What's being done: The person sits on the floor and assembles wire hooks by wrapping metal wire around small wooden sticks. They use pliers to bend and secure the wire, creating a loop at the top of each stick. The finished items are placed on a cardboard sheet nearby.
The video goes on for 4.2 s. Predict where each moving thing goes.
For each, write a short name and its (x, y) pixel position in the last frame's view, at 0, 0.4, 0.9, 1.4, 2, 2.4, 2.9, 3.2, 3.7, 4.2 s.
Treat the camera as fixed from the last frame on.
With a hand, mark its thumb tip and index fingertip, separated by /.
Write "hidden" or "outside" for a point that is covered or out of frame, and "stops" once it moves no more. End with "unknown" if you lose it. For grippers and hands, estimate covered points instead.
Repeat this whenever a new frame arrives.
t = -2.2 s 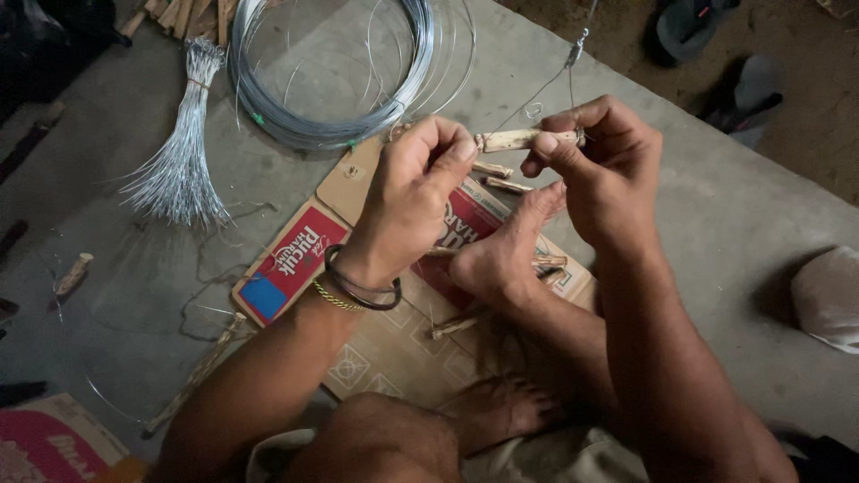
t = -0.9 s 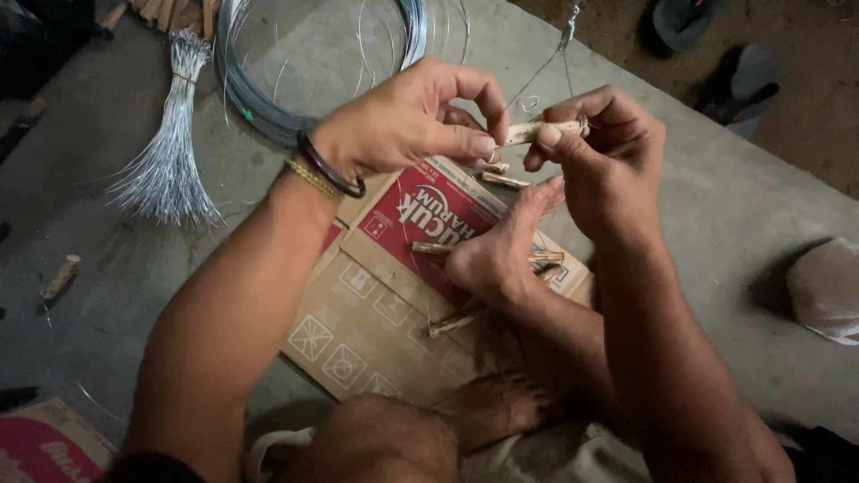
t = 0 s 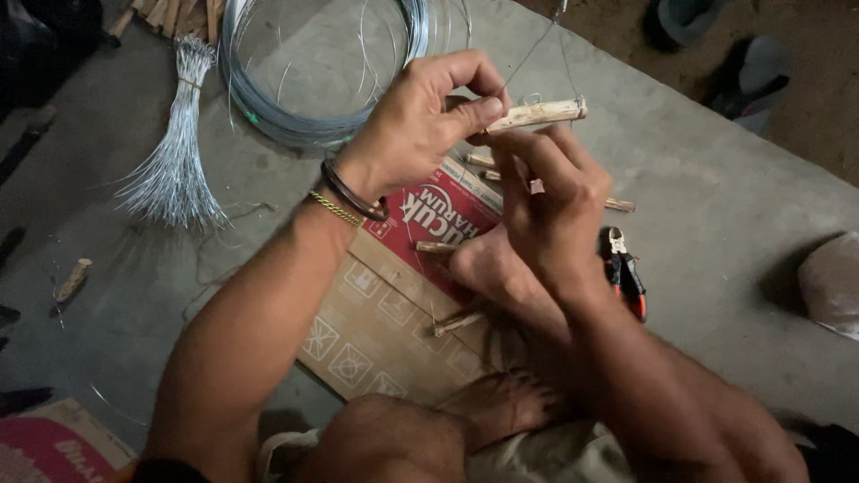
wooden stick with wire hanger hook: (534, 115) (527, 107) (524, 99) (539, 111) (538, 128) (534, 131) (535, 140) (536, 138) (543, 128) (536, 129)
left hand: (505, 107)/(503, 108) (507, 105)/(505, 107) (493, 108)/(490, 102) (509, 124)/(526, 108) (503, 142)/(550, 137) (515, 149)/(530, 155) (515, 146)/(522, 135) (487, 141)/(485, 139) (476, 155)/(476, 148) (473, 157)/(483, 117)
right hand: (505, 149)/(498, 136) (523, 118)/(523, 120) (522, 115)/(544, 100) (527, 127)/(534, 103) (538, 135)/(539, 117) (533, 145)/(529, 109) (545, 144)/(537, 125) (544, 145)/(539, 116) (548, 137)/(551, 110) (544, 140)/(546, 118)

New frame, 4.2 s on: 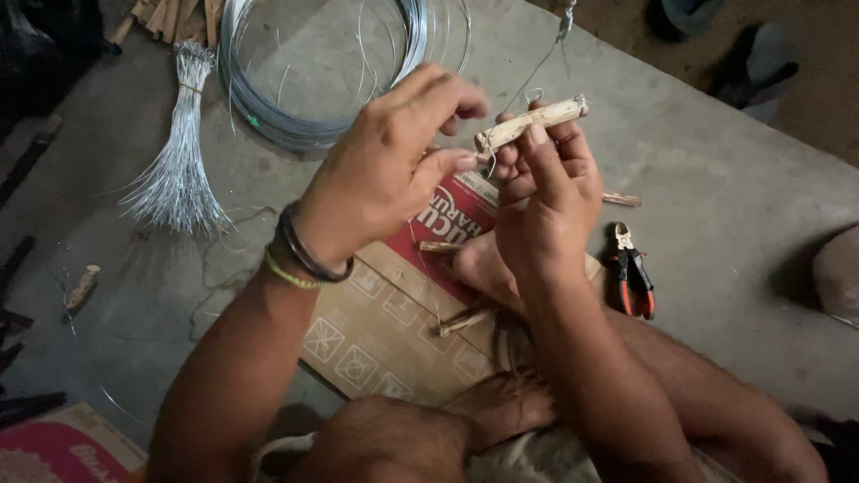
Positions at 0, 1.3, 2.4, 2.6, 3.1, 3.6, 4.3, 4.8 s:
left hand: (465, 154)/(474, 113) (504, 150)/(529, 131) (468, 142)/(513, 122) (488, 146)/(510, 140) (485, 143)/(473, 140) (485, 142)/(472, 151) (497, 159)/(487, 144) (495, 153)/(487, 140)

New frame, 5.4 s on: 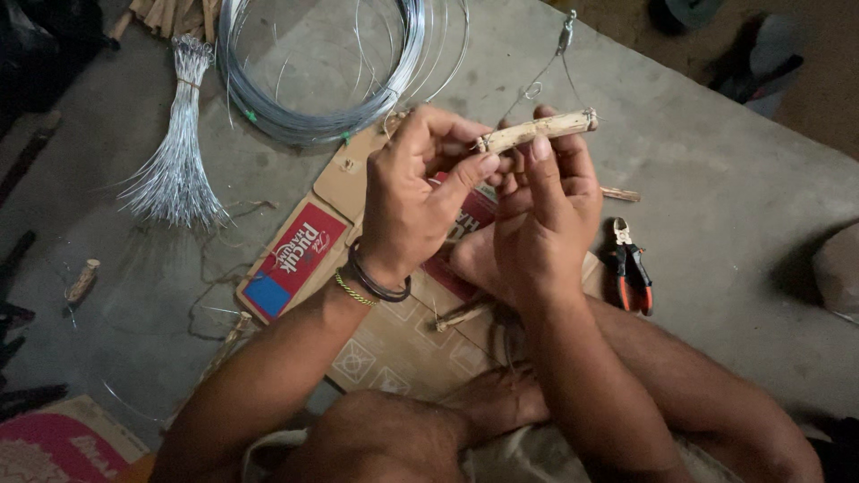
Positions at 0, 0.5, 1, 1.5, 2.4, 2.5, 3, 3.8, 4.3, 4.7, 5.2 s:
wooden stick with wire hanger hook: (537, 131) (540, 134) (536, 133) (528, 134) (512, 152) (516, 156) (511, 167) (536, 183) (542, 206) (539, 211) (538, 231)
orange and black cutting pliers: (631, 266) (631, 266) (631, 266) (631, 266) (627, 268) (621, 264) (590, 280) (617, 259) (643, 270) (692, 292) (692, 292)
left hand: (491, 155)/(475, 133) (476, 153)/(467, 156) (499, 167)/(481, 167) (501, 154)/(500, 123) (512, 129)/(497, 163) (503, 126)/(513, 170) (478, 143)/(495, 165) (585, 184)/(558, 188) (595, 171)/(561, 201) (590, 164)/(568, 184) (590, 190)/(580, 190)
right hand: (544, 144)/(545, 114) (540, 144)/(546, 118) (536, 142)/(542, 117) (542, 138)/(529, 115) (601, 284)/(641, 246) (604, 278)/(637, 249) (596, 279)/(583, 256) (614, 248)/(627, 221) (578, 219)/(594, 207) (557, 217)/(583, 217) (581, 259)/(579, 210)

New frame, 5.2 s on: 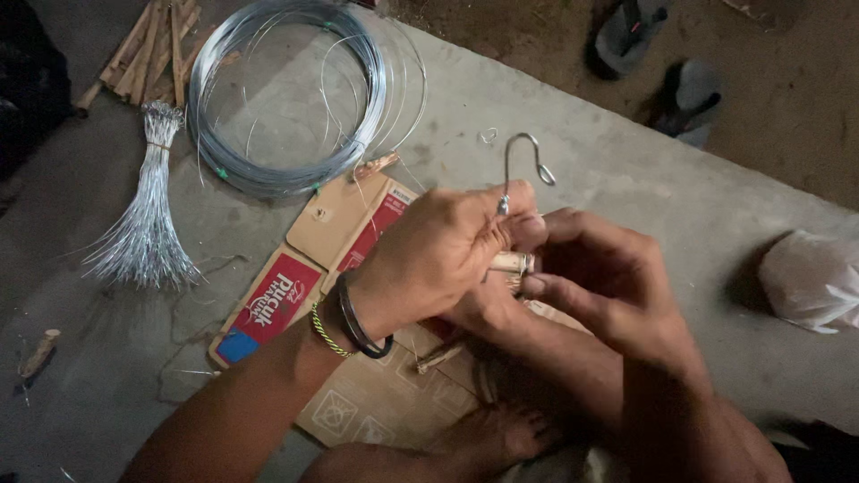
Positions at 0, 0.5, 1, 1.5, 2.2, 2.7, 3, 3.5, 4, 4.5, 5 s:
wooden stick with wire hanger hook: (497, 260) (519, 238) (496, 264) (497, 252) (501, 246) (489, 229) (475, 228) (476, 229) (482, 222) (485, 220) (469, 221)
left hand: (536, 221)/(529, 222) (553, 236)/(536, 213) (534, 221)/(510, 213) (533, 206)/(522, 201) (527, 218)/(527, 195) (515, 205)/(488, 212) (507, 210)/(487, 214) (509, 208)/(479, 219) (509, 203)/(488, 202) (492, 223)/(506, 201) (481, 224)/(493, 208)
right hand: (537, 283)/(531, 240) (524, 235)/(542, 212) (542, 243)/(521, 240) (547, 264)/(548, 259) (535, 265)/(548, 257) (531, 245)/(546, 242) (526, 242)/(538, 240) (506, 257)/(530, 226) (521, 219)/(530, 214) (515, 218)/(528, 212) (497, 230)/(512, 220)

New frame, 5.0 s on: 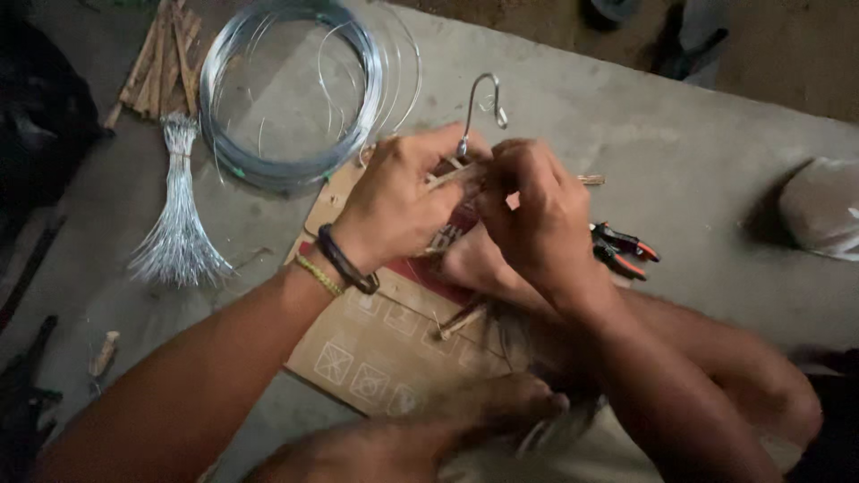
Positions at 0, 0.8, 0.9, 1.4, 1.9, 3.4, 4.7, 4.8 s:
wooden stick with wire hanger hook: (459, 174) (457, 202) (461, 206) (457, 198) (457, 199) (471, 205) (477, 211) (478, 204)
left hand: (471, 176)/(480, 159) (473, 210)/(490, 197) (474, 220)/(492, 204) (484, 206)/(484, 204) (490, 207)/(493, 203) (489, 184)/(491, 190) (500, 182)/(492, 192) (491, 179)/(483, 178)
right hand: (489, 182)/(499, 168) (506, 207)/(515, 201) (508, 215)/(516, 207) (509, 223)/(512, 207) (510, 227)/(518, 209) (516, 185)/(526, 168) (476, 237)/(487, 218) (476, 230)/(497, 191)

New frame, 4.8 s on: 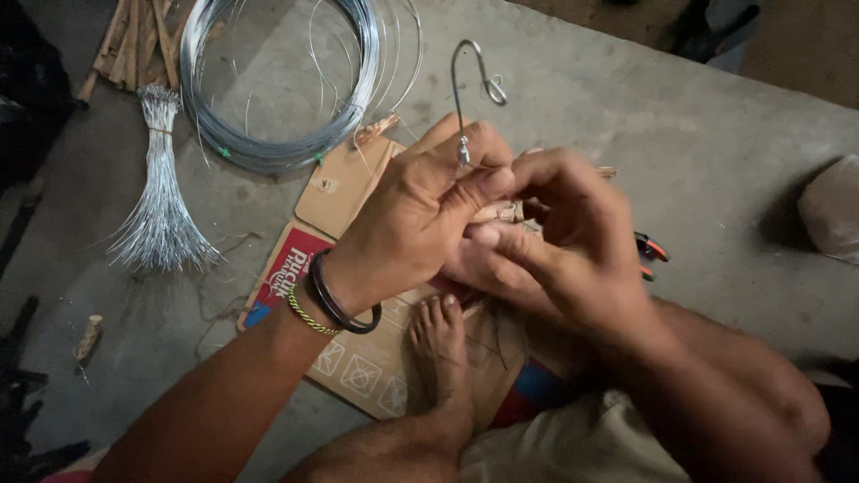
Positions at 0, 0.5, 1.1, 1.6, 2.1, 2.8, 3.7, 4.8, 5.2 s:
wooden stick with wire hanger hook: (489, 212) (476, 208) (475, 215) (475, 218) (474, 222) (480, 212) (471, 211) stops
left hand: (504, 184)/(494, 182) (495, 163)/(488, 185) (495, 172)/(487, 178) (493, 175)/(488, 181) (499, 176)/(483, 186) (502, 171)/(496, 174) (488, 154)/(479, 166) stops
right hand: (485, 241)/(510, 196) (480, 226)/(498, 211) (514, 222)/(524, 218) (516, 196)/(527, 196) (504, 184)/(519, 179) (493, 226)/(493, 189) (480, 223)/(490, 202) (519, 175)/(507, 186) (517, 201)/(513, 202)

